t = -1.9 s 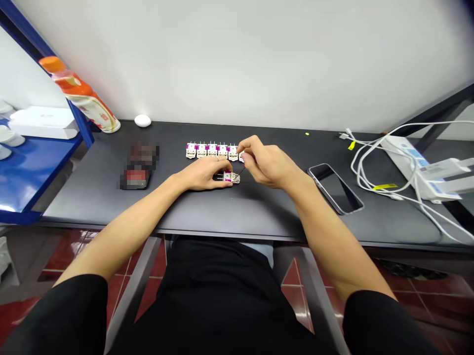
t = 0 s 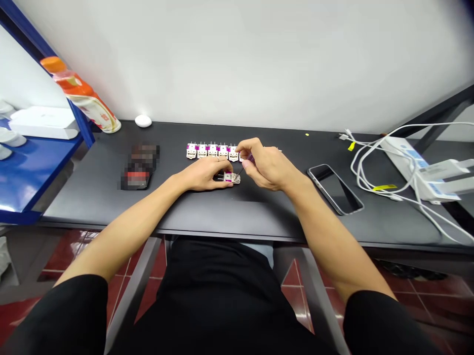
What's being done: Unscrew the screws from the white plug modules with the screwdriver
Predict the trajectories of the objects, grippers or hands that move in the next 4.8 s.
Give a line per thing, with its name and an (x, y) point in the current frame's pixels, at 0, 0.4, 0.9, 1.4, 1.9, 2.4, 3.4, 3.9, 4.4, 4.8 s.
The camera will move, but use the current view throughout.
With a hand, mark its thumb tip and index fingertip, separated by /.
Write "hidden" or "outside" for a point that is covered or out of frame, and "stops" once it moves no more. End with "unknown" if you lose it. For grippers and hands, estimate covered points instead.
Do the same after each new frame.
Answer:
right hand: (242, 162)/(234, 152) (244, 162)/(235, 154) (234, 162)/(232, 152) (237, 158)/(228, 149) (239, 161)/(233, 153) (240, 162)/(232, 152) (247, 160)/(239, 159) (247, 160)/(239, 157) (243, 159)/(238, 156) (250, 156)/(241, 157)

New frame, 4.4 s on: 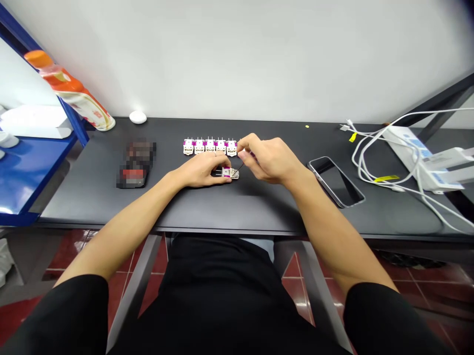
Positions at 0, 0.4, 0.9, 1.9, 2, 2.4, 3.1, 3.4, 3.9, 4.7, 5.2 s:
white and purple plug module: (230, 173) (230, 172) (228, 172) (227, 174) (227, 174) (228, 174) (226, 173) (226, 173) (195, 174) (172, 150) (172, 148)
small purple and red screwdriver: (245, 162) (247, 161) (251, 159) (247, 157) (246, 157) (249, 155) (250, 153) hidden hidden hidden hidden
tiny metal screws: hidden hidden hidden (231, 169) (231, 169) (230, 168) (218, 154) (206, 162) (177, 173) (177, 168) (173, 161)
left hand: (231, 181)/(226, 173) (230, 180)/(226, 172) (227, 178)/(226, 170) (228, 168)/(229, 169) (227, 168)/(229, 169) (230, 169)/(230, 169) (218, 155)/(220, 156) (205, 162)/(205, 164) (172, 171)/(170, 174) (172, 169)/(173, 170) (166, 160)/(167, 159)
right hand: (241, 154)/(236, 151) (249, 151)/(239, 152) (253, 148)/(243, 149) (247, 147)/(238, 143) (246, 147)/(237, 143) (252, 145)/(241, 139) (251, 142)/(244, 139) (244, 149)/(234, 150) (200, 180)/(204, 177) (177, 151)/(179, 148) (177, 149)/(174, 144)

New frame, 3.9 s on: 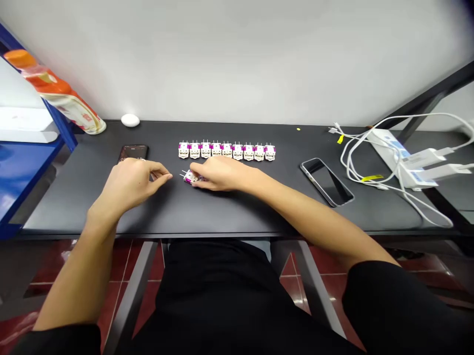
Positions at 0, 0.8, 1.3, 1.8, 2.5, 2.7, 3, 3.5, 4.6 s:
white and purple plug module: (191, 177) (167, 153) (168, 152) (170, 153) (174, 149) stops
small purple and red screwdriver: hidden hidden hidden hidden (203, 164) (226, 176) (237, 170) (235, 177) (231, 179)
tiny metal screws: (173, 177) (172, 171) (168, 164) (165, 164) (169, 162) (170, 161) (172, 160) hidden hidden
left hand: (168, 175)/(166, 178) (168, 173)/(169, 173) (161, 164)/(162, 162) (161, 163)/(162, 165) (173, 161)/(169, 163) (173, 161)/(171, 162) (169, 159)/(168, 158) (185, 158)/(191, 145) (191, 161)/(193, 141)
right hand: (196, 184)/(201, 180) (173, 155)/(174, 152) (172, 153)/(169, 148) (166, 158)/(167, 149) (192, 161)/(192, 162) (213, 172)/(214, 175) (225, 166)/(225, 171) (223, 174)/(226, 179) (217, 177)/(223, 181)

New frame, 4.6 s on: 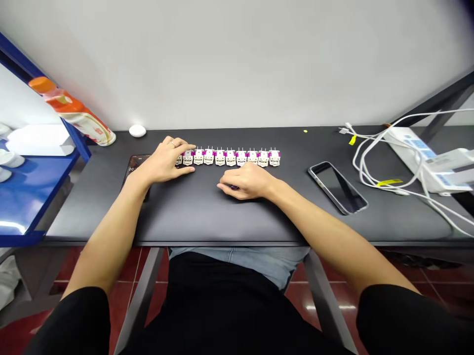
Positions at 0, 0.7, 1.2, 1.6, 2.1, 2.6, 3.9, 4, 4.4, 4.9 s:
white and purple plug module: (188, 158) (188, 159) (192, 175) (199, 179) (213, 184) (219, 187) (228, 186) stops
small purple and red screwdriver: (234, 186) (236, 182) (237, 172) (237, 162) (241, 162) (236, 166) (238, 172) stops
left hand: (195, 169)/(196, 149) (193, 166)/(199, 147) (200, 187)/(198, 169) (201, 192)/(203, 173) (210, 188)/(215, 180) (218, 193)/(219, 183) (230, 192)/(224, 182) stops
right hand: (220, 185)/(226, 188) (224, 179)/(229, 183) (235, 169)/(226, 165) (243, 165)/(224, 154) (237, 166)/(228, 160) (232, 168)/(233, 152) (234, 169)/(233, 165) (237, 162)/(237, 166) (229, 160)/(233, 159) (237, 161)/(228, 155)

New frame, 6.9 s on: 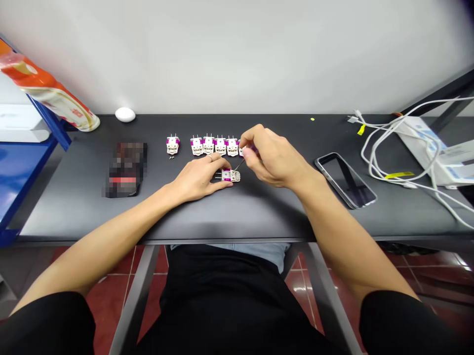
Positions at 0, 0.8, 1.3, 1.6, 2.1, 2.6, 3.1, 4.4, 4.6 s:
right hand: (243, 152)/(238, 150) (241, 151)/(237, 147) (242, 150)/(238, 143) (245, 152)/(236, 148) (245, 156)/(239, 148) (248, 151)/(241, 149) (245, 151)/(241, 147) (251, 151)/(244, 151) (254, 157)/(244, 155)

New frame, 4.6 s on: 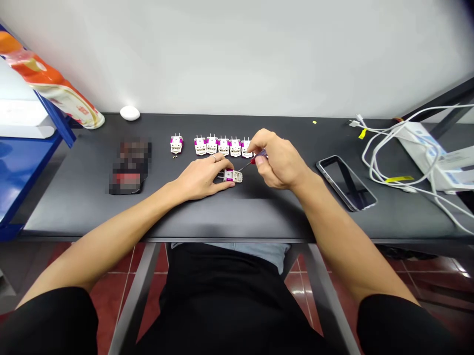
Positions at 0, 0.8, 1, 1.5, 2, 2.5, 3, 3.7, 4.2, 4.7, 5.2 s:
right hand: (257, 158)/(248, 155) (251, 156)/(244, 147) (245, 158)/(242, 144) (247, 156)/(241, 144) (249, 157)/(243, 147) (250, 154)/(242, 151) (250, 153)/(243, 146) (247, 155)/(236, 148) (246, 156)/(235, 154) (248, 153)/(241, 149) (247, 155)/(240, 152)

